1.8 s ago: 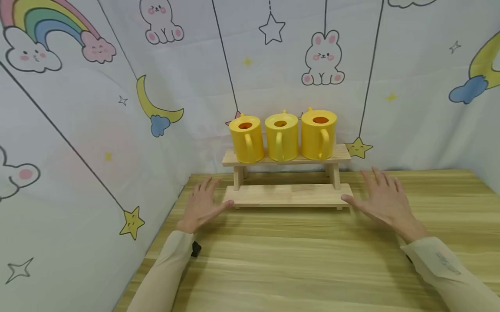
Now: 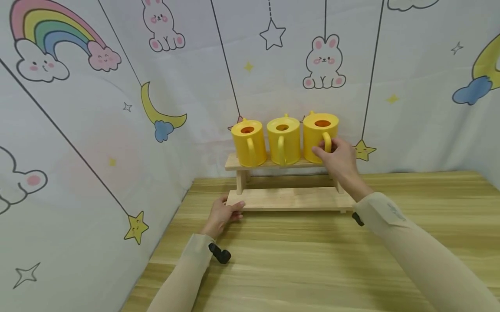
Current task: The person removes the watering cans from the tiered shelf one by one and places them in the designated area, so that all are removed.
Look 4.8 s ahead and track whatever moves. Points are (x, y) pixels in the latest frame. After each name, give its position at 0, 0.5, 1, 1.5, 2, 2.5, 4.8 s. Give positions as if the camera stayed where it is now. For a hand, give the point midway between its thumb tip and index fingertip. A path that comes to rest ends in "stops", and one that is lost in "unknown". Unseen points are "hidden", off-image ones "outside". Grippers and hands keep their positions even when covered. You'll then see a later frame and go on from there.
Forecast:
large yellow watering can: (320, 138) (321, 139) (321, 139) (336, 138) (379, 142) (426, 153) hidden
right hand: (311, 148) (312, 143) (321, 145) (338, 147) (380, 155) (425, 166) unknown

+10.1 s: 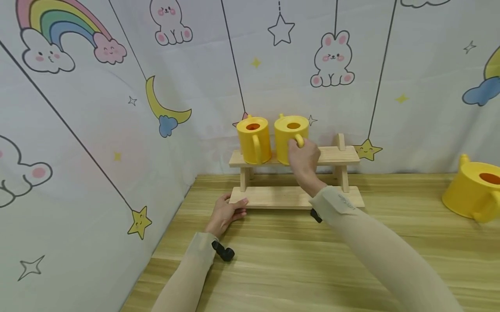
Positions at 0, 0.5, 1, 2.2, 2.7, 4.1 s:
pale yellow watering can: (291, 139) (301, 139) (324, 141) (403, 150) (419, 165) (429, 183)
right hand: (290, 147) (301, 149) (325, 153) (403, 167) (417, 179) (424, 188)

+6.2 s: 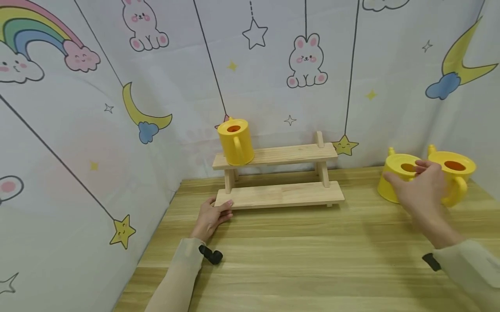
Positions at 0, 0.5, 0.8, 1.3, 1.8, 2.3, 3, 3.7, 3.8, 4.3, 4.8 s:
small yellow watering can: (236, 142) (236, 142) (236, 142) (236, 142) (236, 142) (236, 142) (235, 141) (237, 142) (237, 142) (246, 141) (277, 139)
right hand: (393, 166) (340, 155) (308, 155) (267, 156) (238, 154) (226, 151) (224, 150) (233, 149) (234, 149) (246, 149) (277, 149)

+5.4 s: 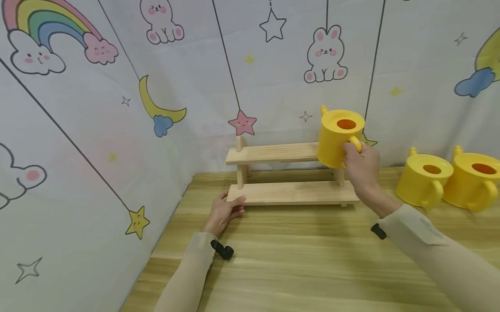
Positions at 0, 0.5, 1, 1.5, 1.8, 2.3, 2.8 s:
small yellow watering can: (340, 139) (375, 142) (388, 154) (383, 168) (382, 172) (381, 176) (382, 178)
right hand: (341, 151) (377, 156) (389, 166) (384, 176) (382, 179) (380, 181) (376, 187)

